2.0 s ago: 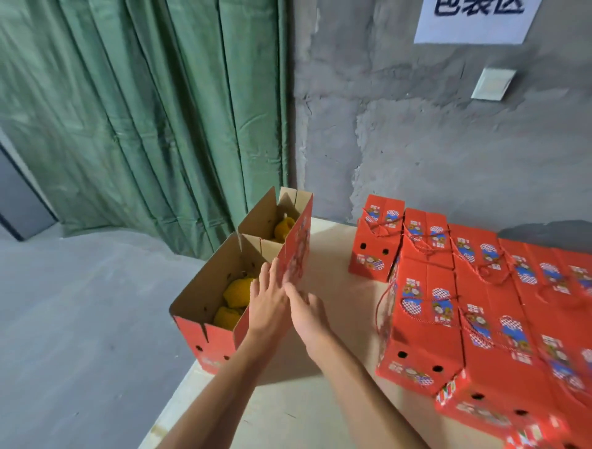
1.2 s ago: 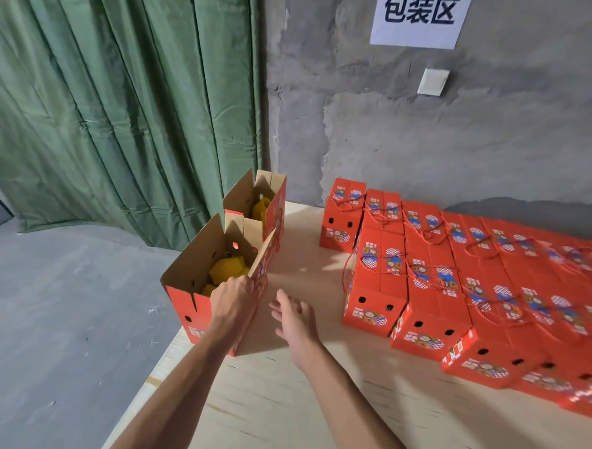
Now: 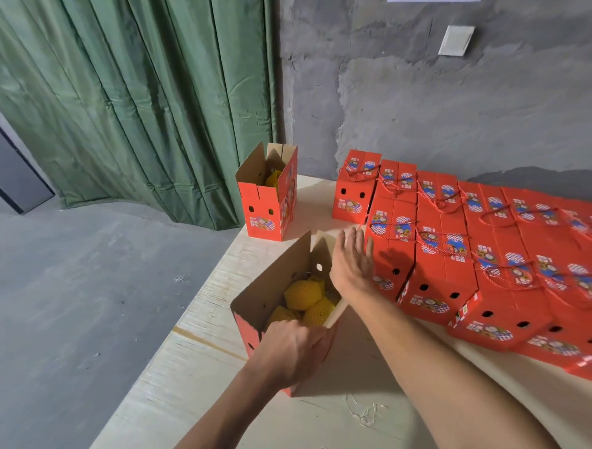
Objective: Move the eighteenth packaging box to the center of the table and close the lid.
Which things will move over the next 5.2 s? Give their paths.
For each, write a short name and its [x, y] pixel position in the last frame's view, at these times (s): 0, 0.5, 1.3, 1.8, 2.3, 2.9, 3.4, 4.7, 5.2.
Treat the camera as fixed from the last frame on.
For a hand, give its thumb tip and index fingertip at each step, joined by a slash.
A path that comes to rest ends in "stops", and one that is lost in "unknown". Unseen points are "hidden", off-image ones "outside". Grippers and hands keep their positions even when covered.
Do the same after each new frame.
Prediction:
red cardboard fruit gift box: [289, 310] [309, 327] [316, 342] [321, 356] outside outside outside outside outside
left hand: [327, 334]/[311, 345] [303, 350]/[309, 347] [255, 319]/[246, 316] [262, 319]/[262, 333] [353, 373]/[360, 378] [577, 436]/[578, 443] [587, 412]/[582, 415] outside outside
right hand: [339, 264]/[345, 230] [369, 265]/[370, 250] [389, 314]/[401, 325] [400, 353]/[382, 362] outside outside outside outside outside

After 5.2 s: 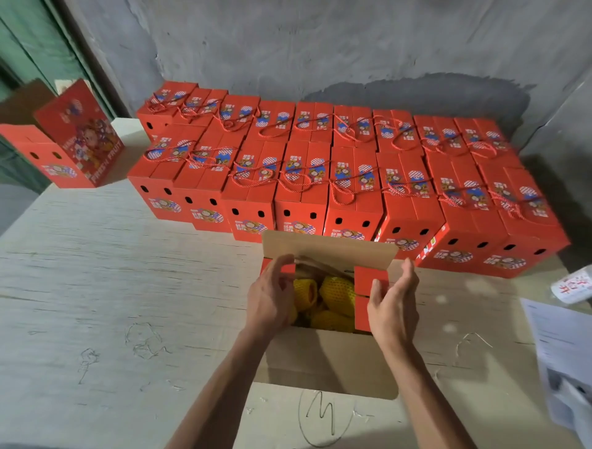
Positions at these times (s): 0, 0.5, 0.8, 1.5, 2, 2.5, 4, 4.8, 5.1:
red cardboard fruit gift box: [326, 310] [322, 316] [321, 314] [323, 312] [326, 307] [324, 310] [327, 310] [305, 307] [306, 301]
left hand: [288, 279]/[294, 261] [274, 260]/[273, 260] [281, 282]/[270, 273] [314, 304]/[311, 257] [313, 283]/[317, 256] [289, 286]/[296, 254] [309, 283]/[287, 257] [270, 282]/[239, 280] [283, 299]/[262, 275]
right hand: [378, 281]/[403, 262] [376, 275]/[390, 272] [367, 294]/[382, 281] [338, 303]/[355, 260] [342, 284]/[355, 264] [356, 294]/[352, 263] [374, 277]/[376, 302] [338, 282]/[363, 271] [348, 249]/[358, 244]

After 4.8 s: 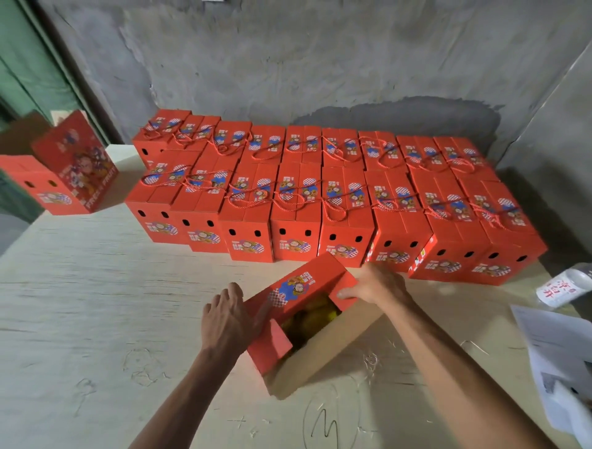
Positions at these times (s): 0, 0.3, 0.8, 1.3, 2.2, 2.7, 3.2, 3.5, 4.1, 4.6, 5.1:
red cardboard fruit gift box: [305, 322] [305, 316] [298, 318] [316, 306] [303, 319] [312, 315] stops
left hand: [270, 299]/[240, 298] [284, 314]/[262, 292] [299, 314]/[273, 283] [334, 332]/[333, 320] [291, 301]/[293, 292] [291, 296]/[263, 259] [294, 296]/[280, 265] [293, 289]/[284, 264] [285, 293]/[285, 260] [282, 289]/[293, 263] [275, 292]/[278, 263]
right hand: [335, 296]/[358, 284] [343, 263]/[352, 258] [316, 273]/[335, 261] [327, 263]/[312, 231] [313, 295]/[334, 279] [321, 303]/[343, 270] [325, 297]/[341, 267] [330, 292]/[340, 265] [340, 299]/[339, 269] [351, 305]/[353, 279] [372, 306]/[365, 280]

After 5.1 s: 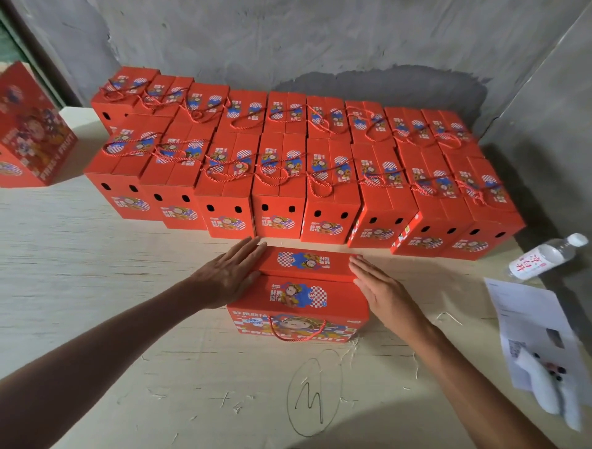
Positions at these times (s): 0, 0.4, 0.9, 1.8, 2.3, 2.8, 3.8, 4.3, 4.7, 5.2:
red cardboard fruit gift box: [300, 294] [303, 293] [301, 292] [296, 290] [302, 291] [302, 288] [238, 301] [206, 306] [189, 323] [89, 367]
left hand: [258, 273]/[261, 242] [257, 275]/[264, 264] [266, 286]/[262, 268] [297, 299]/[313, 277] [279, 275]/[238, 257] [265, 269]/[254, 272] [207, 267]/[197, 278] [171, 287]/[187, 312] [161, 276]/[176, 270] [70, 275]/[80, 268]
right hand: [358, 284]/[352, 259] [358, 288]/[357, 268] [362, 288]/[360, 275] [337, 289]/[352, 281] [341, 270]/[350, 280] [348, 279]/[343, 282] [262, 286]/[265, 299] [222, 285]/[233, 289] unknown

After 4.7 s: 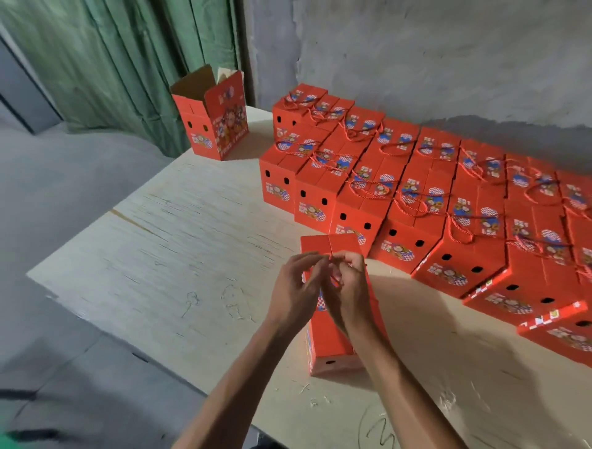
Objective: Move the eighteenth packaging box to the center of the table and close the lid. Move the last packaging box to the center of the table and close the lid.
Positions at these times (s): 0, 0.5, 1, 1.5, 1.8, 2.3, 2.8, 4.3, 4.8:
red cardboard fruit gift box: [340, 307] [281, 311] [189, 249] [179, 189] [205, 163] [245, 146] [261, 143] stops
red cardboard fruit gift box: [211, 113] [211, 113] [211, 113] [211, 113] [211, 113] [211, 113] [211, 113] [189, 149] [184, 180]
left hand: [322, 260]/[334, 259] [266, 234]/[272, 231] [166, 175]/[172, 181] [161, 125]/[168, 128] [194, 102]/[199, 102] [237, 95]/[243, 100] [255, 96]/[263, 99] [164, 136]/[153, 147] [165, 173]/[165, 172]

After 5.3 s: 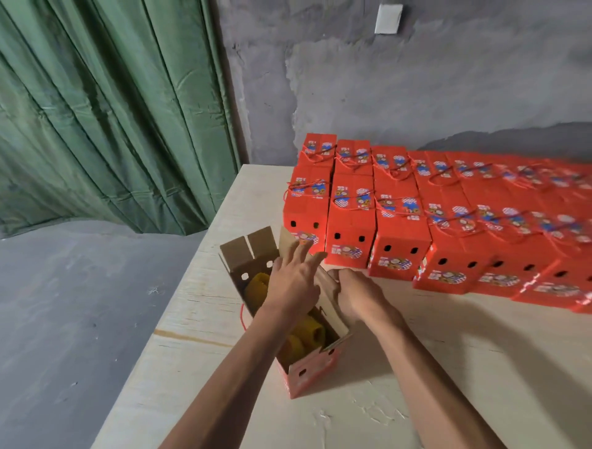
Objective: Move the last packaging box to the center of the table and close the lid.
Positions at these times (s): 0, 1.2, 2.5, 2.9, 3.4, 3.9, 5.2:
red cardboard fruit gift box: [287, 310] [517, 337] [494, 336] [499, 339] [505, 348] [504, 345] [500, 340]
left hand: [317, 282]/[325, 247] [519, 286]/[507, 251] [506, 293]/[472, 268] [510, 303]/[482, 267] [537, 315]/[517, 296] [544, 321]/[509, 297] [500, 315]/[507, 298]
right hand: [338, 285]/[334, 283] outside outside outside outside outside outside

